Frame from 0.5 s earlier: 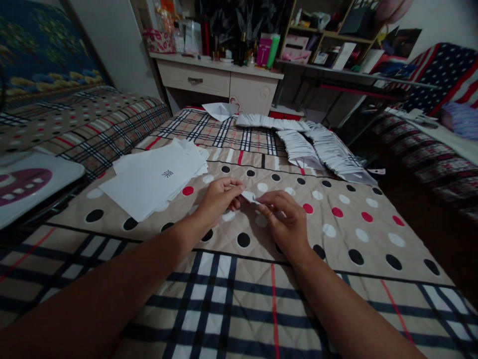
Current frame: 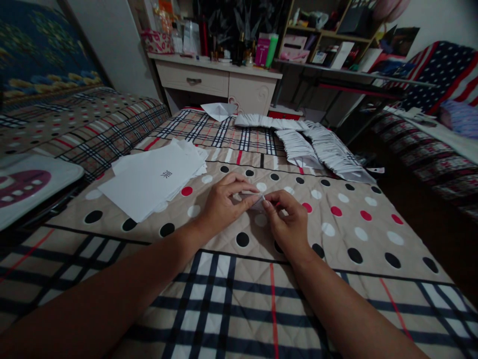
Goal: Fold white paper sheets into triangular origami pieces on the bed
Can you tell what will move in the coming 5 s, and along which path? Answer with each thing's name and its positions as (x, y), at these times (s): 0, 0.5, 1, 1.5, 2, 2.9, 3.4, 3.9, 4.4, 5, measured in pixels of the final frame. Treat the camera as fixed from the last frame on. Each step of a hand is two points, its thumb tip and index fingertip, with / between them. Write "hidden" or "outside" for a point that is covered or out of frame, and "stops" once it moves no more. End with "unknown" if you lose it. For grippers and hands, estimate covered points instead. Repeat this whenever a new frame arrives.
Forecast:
left hand: (257, 195)/(258, 191) (259, 200)/(262, 200) (260, 202)/(262, 202) (244, 188)/(247, 190) (245, 194)/(250, 193) (253, 212)/(257, 203) (247, 206)/(253, 205) (252, 212)/(248, 205) (254, 216)/(248, 206) (252, 204)/(247, 207)
right hand: (264, 200)/(263, 205) (264, 203)/(265, 207) (267, 205)/(266, 210) (281, 206)/(275, 208) (273, 205)/(269, 198) (268, 212)/(263, 208) (269, 209)/(262, 206) (260, 209)/(264, 209) (263, 208)/(269, 211) (262, 206)/(267, 211)

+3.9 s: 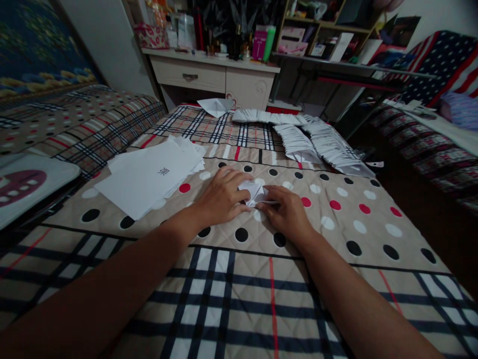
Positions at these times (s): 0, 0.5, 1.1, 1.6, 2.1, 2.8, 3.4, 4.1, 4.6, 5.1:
small folded white origami piece: (253, 192) (256, 200) (255, 199) (254, 201) (254, 205) (254, 206) (256, 195) (257, 187) (253, 187) (252, 190)
left hand: (250, 207)/(247, 201) (252, 211)/(247, 202) (251, 200)/(246, 202) (250, 200)/(246, 201) (250, 204)/(244, 207) (253, 206)/(248, 207) (252, 191)/(247, 194) (256, 191)/(250, 192) (257, 188)/(256, 193) (241, 170)/(248, 195)
right hand: (258, 205)/(262, 205) (262, 203)/(268, 206) (260, 201)/(266, 206) (261, 202)/(269, 209) (255, 207)/(263, 206) (253, 211)/(255, 209) (258, 201)/(264, 197) (272, 189)/(273, 187) (260, 194)/(269, 193) (263, 197)/(268, 201)

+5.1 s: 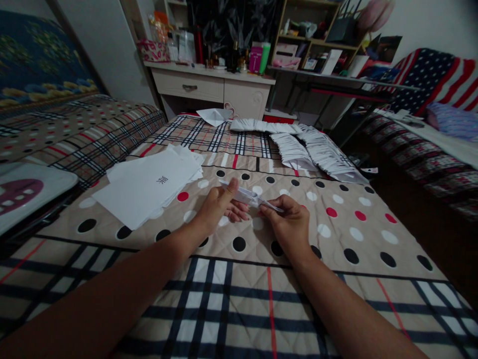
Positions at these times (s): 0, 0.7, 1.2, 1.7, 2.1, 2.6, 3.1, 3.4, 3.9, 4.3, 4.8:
small folded white origami piece: (249, 198) (247, 205) (247, 203) (255, 201) (257, 196) (260, 200) (293, 177) (294, 181) (301, 167) (301, 167) (297, 162)
left hand: (239, 179)/(246, 203) (243, 206)/(251, 192) (230, 197)/(239, 192) (238, 200)/(247, 192) (241, 199)/(249, 183) (253, 207)/(258, 209) (252, 217)/(263, 216) (253, 217)/(260, 218) stops
right hand: (261, 205)/(265, 209) (262, 203)/(260, 204) (268, 207)/(265, 205) (275, 200)/(272, 202) (275, 200)/(270, 198) (274, 201)/(268, 201) (309, 178)/(304, 178) (314, 179)/(309, 178) (316, 168)/(317, 168) (308, 174)/(306, 168) (293, 175)/(293, 170)

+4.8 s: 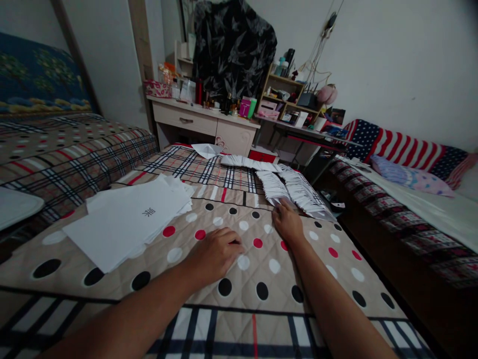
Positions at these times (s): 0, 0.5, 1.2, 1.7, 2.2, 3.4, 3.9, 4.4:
left hand: (238, 253)/(245, 255) (238, 254)/(246, 254) (237, 253)/(246, 253) (229, 237)/(236, 234) (187, 212)/(175, 201) (168, 207)/(190, 194) (185, 208)/(188, 194) (184, 208)/(188, 193)
right hand: (275, 211)/(275, 205) (272, 214)/(277, 204) (276, 212)/(278, 205) (247, 230)/(244, 221) stops

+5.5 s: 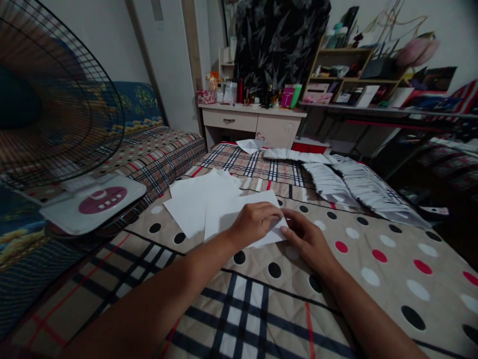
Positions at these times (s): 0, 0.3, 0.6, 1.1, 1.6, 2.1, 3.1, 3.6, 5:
white paper sheet with printed character: (239, 217) (244, 217) (254, 222) (266, 225) (287, 201) (279, 200) (268, 196) (269, 198) (267, 203)
plain white paper sheet: hidden hidden hidden hidden hidden (286, 228) (287, 241) (287, 246) (281, 237)
left hand: (276, 215)/(283, 219) (263, 197)/(269, 199) (282, 219)/(289, 223) (277, 212)/(282, 199) (244, 179)/(246, 177) (296, 249)/(292, 220) (280, 217)/(275, 203) (286, 222)/(279, 210) (276, 214)/(273, 206)
right hand: (283, 228)/(280, 211) (286, 224)/(285, 211) (285, 225)/(286, 212) (296, 220)/(295, 216) (319, 215)/(321, 209) (303, 218)/(307, 213) (319, 209)/(305, 218) (315, 211)/(306, 218) (287, 224)/(279, 218)

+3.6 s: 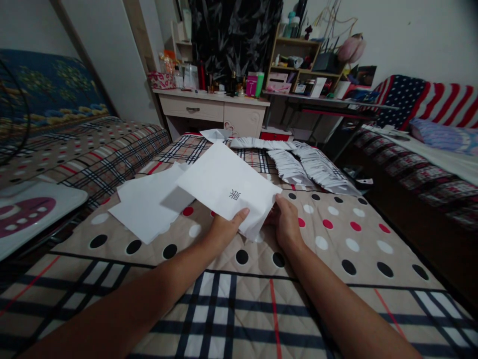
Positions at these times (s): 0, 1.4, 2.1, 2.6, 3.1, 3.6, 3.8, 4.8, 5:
white paper sheet with printed character: (228, 186) (228, 192) (229, 193) (229, 193) (227, 193) (223, 192) (211, 183) (153, 191) (155, 196)
plain white paper sheet: (253, 231) (247, 223) (247, 224) (248, 224) (247, 223) (246, 215) (238, 210) (232, 202) (246, 202)
left hand: (250, 208)/(244, 197) (241, 202)/(238, 194) (241, 204)/(240, 199) (240, 205)/(240, 202) (238, 203)/(239, 196) (234, 198)/(242, 194) (228, 194)/(232, 188) (185, 179)/(193, 176) (207, 178)/(221, 184)
right hand: (275, 194)/(269, 201) (252, 210)/(244, 205) (252, 213)/(247, 211) (252, 213)/(248, 213) (252, 210)/(244, 215) (252, 210)/(250, 214) (252, 209)/(252, 210) (257, 207)/(260, 206) (269, 204)/(273, 202)

